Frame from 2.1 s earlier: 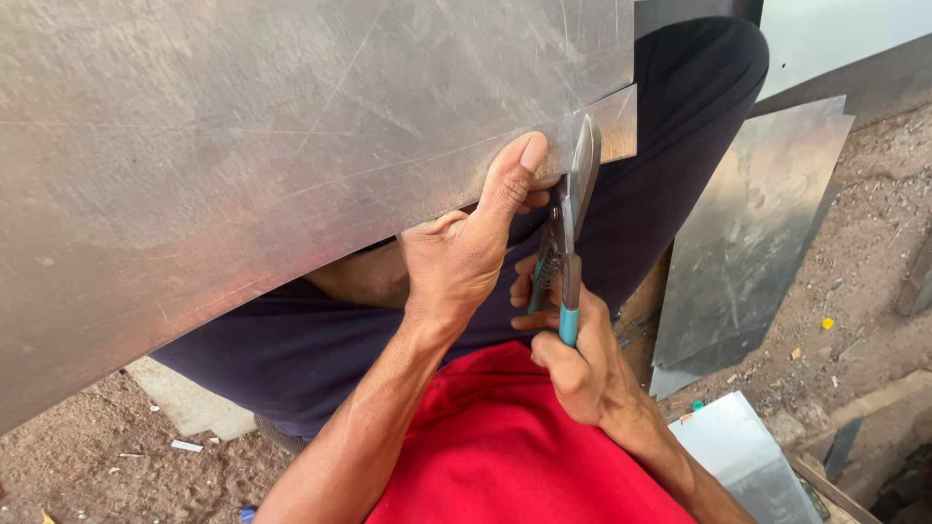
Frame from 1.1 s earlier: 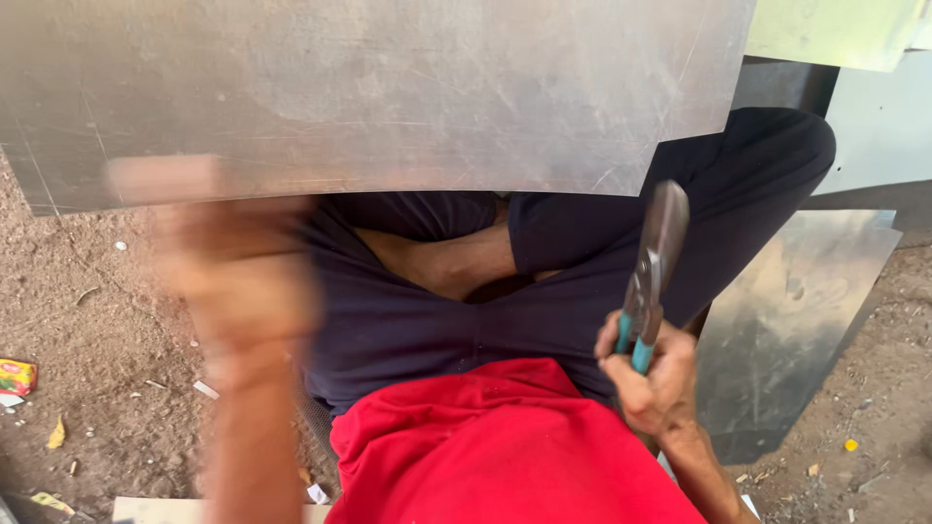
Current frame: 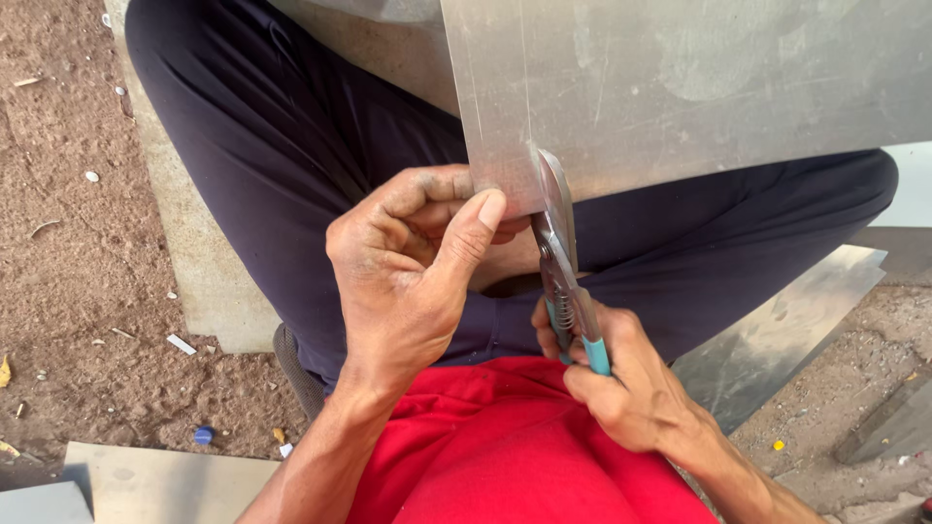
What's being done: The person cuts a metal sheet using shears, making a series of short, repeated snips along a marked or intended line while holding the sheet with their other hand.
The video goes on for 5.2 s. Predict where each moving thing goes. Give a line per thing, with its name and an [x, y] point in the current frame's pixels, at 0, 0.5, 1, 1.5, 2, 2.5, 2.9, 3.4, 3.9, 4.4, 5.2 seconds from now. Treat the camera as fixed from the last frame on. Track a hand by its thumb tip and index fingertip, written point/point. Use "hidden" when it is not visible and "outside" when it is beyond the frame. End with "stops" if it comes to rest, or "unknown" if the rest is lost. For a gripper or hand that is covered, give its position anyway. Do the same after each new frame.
metal shears with teal handles: [561, 262] [559, 276] [700, 318] [679, 305] [705, 308] [690, 303] [602, 292] [542, 266] [555, 264] [623, 291] [648, 278]
large silver metal sheet: [684, 80] [692, 115] [557, 108] [570, 105] [549, 95] [504, 122] [632, 60] [628, 33] [629, 49] [450, 55] [450, 130]
left hand: [491, 200]/[490, 179] [476, 47]/[455, 114] [721, 241]/[711, 236] [711, 237]/[701, 230] [766, 236]/[728, 221] [374, 251]/[336, 176] [382, 201]/[411, 192] [450, 204]/[455, 186] [459, 194]/[453, 196] [513, 155]/[521, 219] [651, 218]/[655, 191]
right hand: [575, 378]/[543, 329] [582, 375]/[578, 362] [655, 418]/[631, 331] [649, 398]/[629, 335] [700, 373]/[702, 351] [655, 382]/[643, 371] [583, 381]/[570, 367] [550, 392]/[514, 302] [563, 363]/[556, 349] [626, 387]/[584, 328] [618, 361]/[605, 333]

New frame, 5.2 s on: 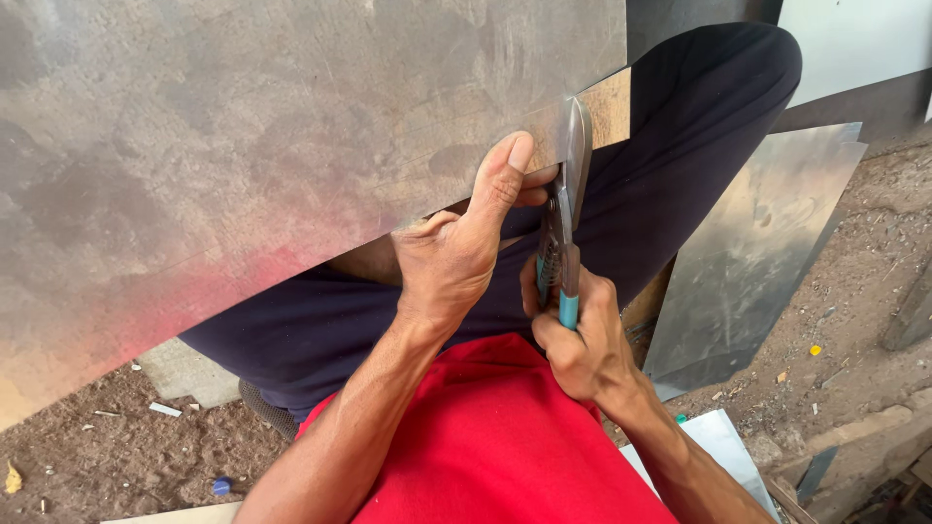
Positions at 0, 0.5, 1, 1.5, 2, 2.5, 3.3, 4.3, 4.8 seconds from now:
metal shears with teal handles: [562, 226] [578, 232] [584, 235] [450, 272] [418, 243] [432, 244] [584, 247] [626, 262] [631, 329]
large silver metal sheet: [277, 131] [232, 111] [267, 88] [491, 1] [491, 2] [496, 11] [311, 54] outside [551, 44]
left hand: [519, 165]/[523, 135] [545, 103]/[521, 102] outside [248, 219]/[268, 208] [253, 224]/[264, 202] [115, 83]/[188, 143] [575, 169]/[570, 157] [539, 182]/[554, 178] [648, 248]/[621, 217]
right hand: [549, 317]/[534, 292] [583, 301]/[577, 291] [566, 320]/[550, 311] [489, 391]/[439, 322] [452, 344]/[421, 290] [472, 335]/[465, 315] [554, 347]/[536, 272] [600, 329]/[588, 312] [599, 380]/[582, 357]

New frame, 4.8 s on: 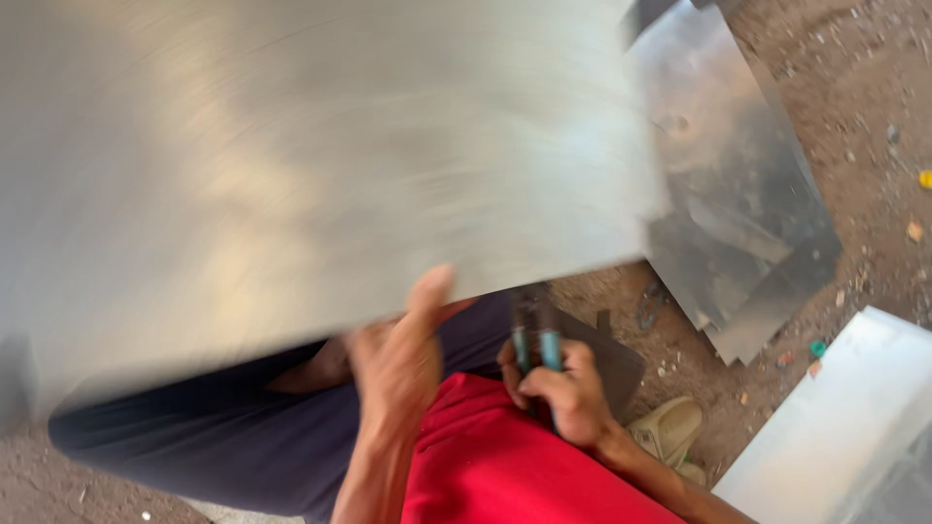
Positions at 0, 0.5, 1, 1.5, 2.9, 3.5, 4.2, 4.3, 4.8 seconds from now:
metal shears with teal handles: [534, 317] [597, 337] [455, 261] [346, 344] [361, 320] [399, 277] [364, 254] [370, 251] [423, 245]
large silver metal sheet: [335, 153] [762, 153] [669, 170] stops
large silver metal sheet: hidden [93, 24] [43, 233] [69, 198] [124, 260] [114, 332] [127, 336] [125, 336] [30, 365]
left hand: [436, 273]/[421, 255] [731, 272]/[698, 238] [63, 355]/outside [62, 452]/[94, 426] [64, 374]/[131, 369] [242, 249]/[256, 227] [244, 250]/[249, 233] [238, 253]/[249, 237] [92, 430]/[126, 408]
right hand: [530, 380]/[510, 367] [585, 352]/[570, 343] [495, 339]/[472, 333] [412, 398]/[384, 387] [417, 377]/[383, 350] [434, 365]/[398, 314] [396, 327]/[391, 317] [403, 308]/[397, 297] [454, 327]/[440, 323]

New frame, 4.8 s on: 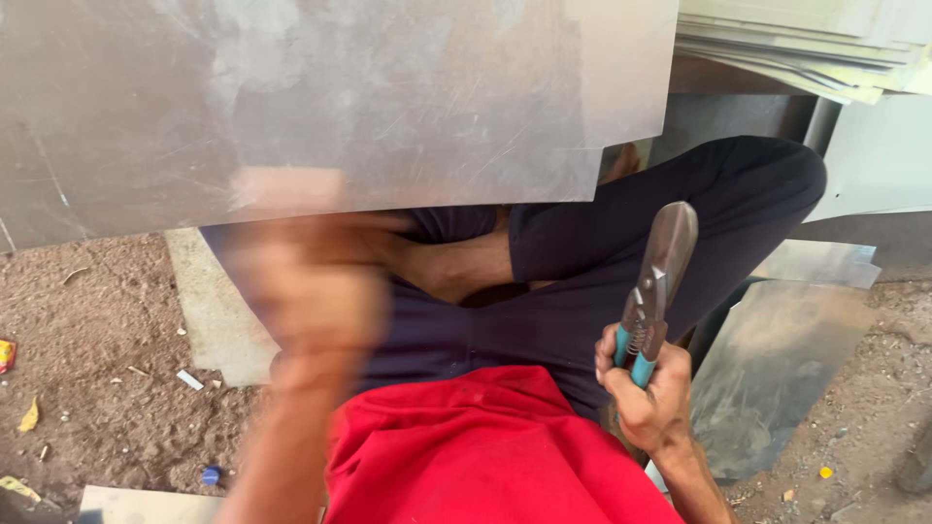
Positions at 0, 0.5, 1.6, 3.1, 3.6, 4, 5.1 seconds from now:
metal shears with teal handles: [651, 291] [471, 289] [564, 295] [608, 283] [618, 263] [615, 274] [491, 256]
large silver metal sheet: [335, 95] [486, 88] [399, 87] [311, 110] [302, 115] [303, 108] [456, 52]
left hand: [367, 201]/[377, 202] [346, 217]/[351, 206] [425, 147]/[445, 188] [594, 149]/[572, 152] [554, 219]/[541, 181] [541, 229]/[534, 176] [379, 223]/[387, 210]
right hand: [611, 367]/[600, 354] [496, 400]/[456, 336] [580, 388]/[549, 341] [598, 353]/[590, 337] [596, 345]/[585, 326] [594, 346]/[583, 325] [522, 363]/[481, 299]

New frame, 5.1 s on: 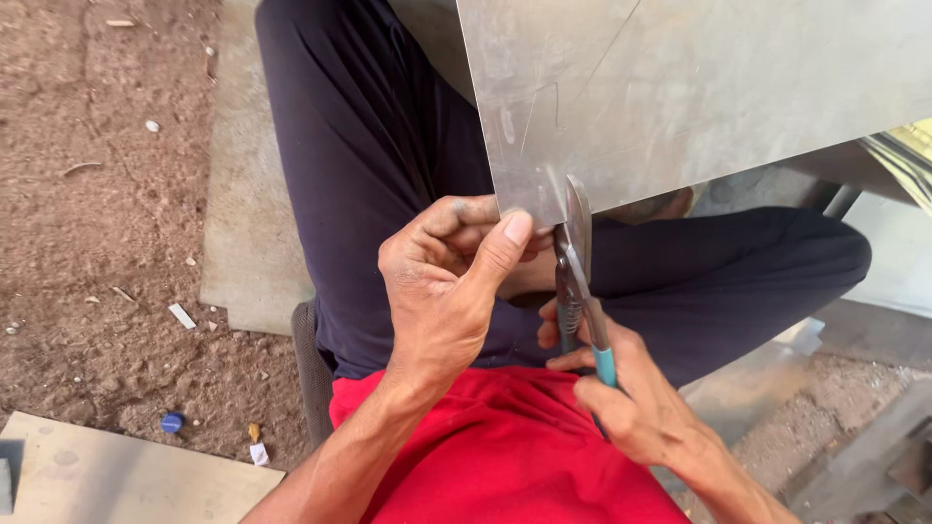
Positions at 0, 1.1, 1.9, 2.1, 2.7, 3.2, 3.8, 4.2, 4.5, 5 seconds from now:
metal shears with teal handles: [574, 279] [675, 336] [657, 291] [658, 286] [643, 296] [547, 302] [549, 265] [563, 263] [644, 331] [638, 316]
large silver metal sheet: [684, 87] [453, 72] [380, 101] [385, 88] [388, 64] [641, 84] [661, 99] [678, 112] [471, 66] [393, 77]
left hand: [518, 225]/[521, 212] [636, 206]/[637, 223] [675, 234]/[671, 214] [672, 222]/[663, 204] [505, 216]/[494, 186] [494, 197]/[496, 182] [491, 201]/[499, 182] [516, 77]/[501, 124] [636, 194]/[624, 215] [680, 249]/[670, 235]
right hand: [587, 395]/[546, 318] [645, 417]/[621, 353] [627, 361]/[617, 339] [645, 357]/[646, 343] [627, 370]/[620, 363] [566, 406]/[529, 329] [556, 359]/[536, 323] [573, 360]/[554, 334] [606, 418]/[586, 348] [601, 386]/[594, 324]

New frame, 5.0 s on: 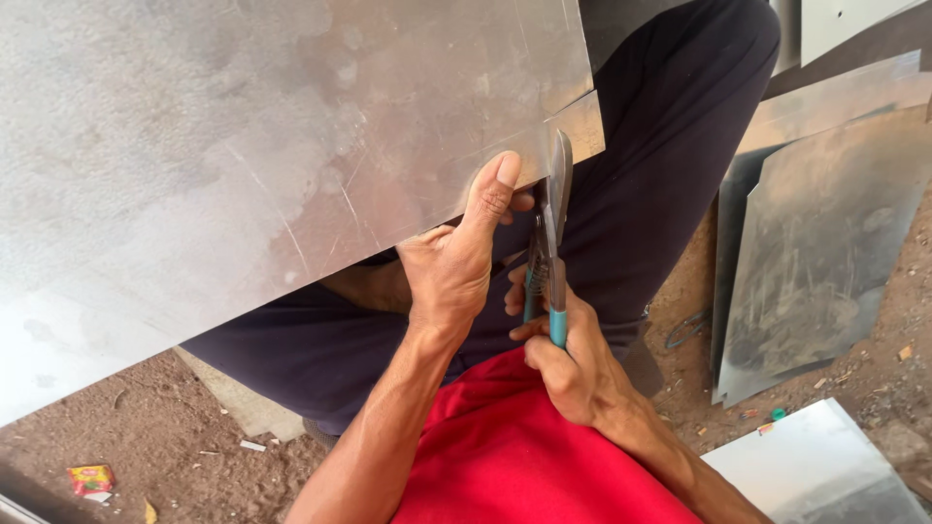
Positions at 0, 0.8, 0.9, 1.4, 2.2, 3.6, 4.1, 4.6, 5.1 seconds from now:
metal shears with teal handles: [549, 247] [575, 250] [597, 249] [637, 289] [701, 267] [404, 234] [419, 234] [540, 239] [507, 206]
large silver metal sheet: [262, 146] [166, 122] [166, 86] [480, 16] [758, 258] stops
large silver metal sheet: hidden hidden hidden hidden outside [238, 29] [240, 59] [175, 138] [201, 161]
left hand: [509, 175]/[507, 157] [471, 181]/[465, 166] [366, 198]/[385, 182] [565, 198]/[545, 161] [531, 5]/outside [248, 244]/[254, 223] [145, 172]/[190, 191] [382, 157]/[404, 163] [418, 151]/[430, 134]
right hand: [537, 346]/[513, 279] [592, 319]/[582, 307] [590, 329]/[578, 316] [615, 364]/[595, 329] [670, 352]/[652, 336] [459, 335]/[414, 276] [465, 302]/[454, 298] [549, 345]/[514, 282] [512, 312]/[484, 258]

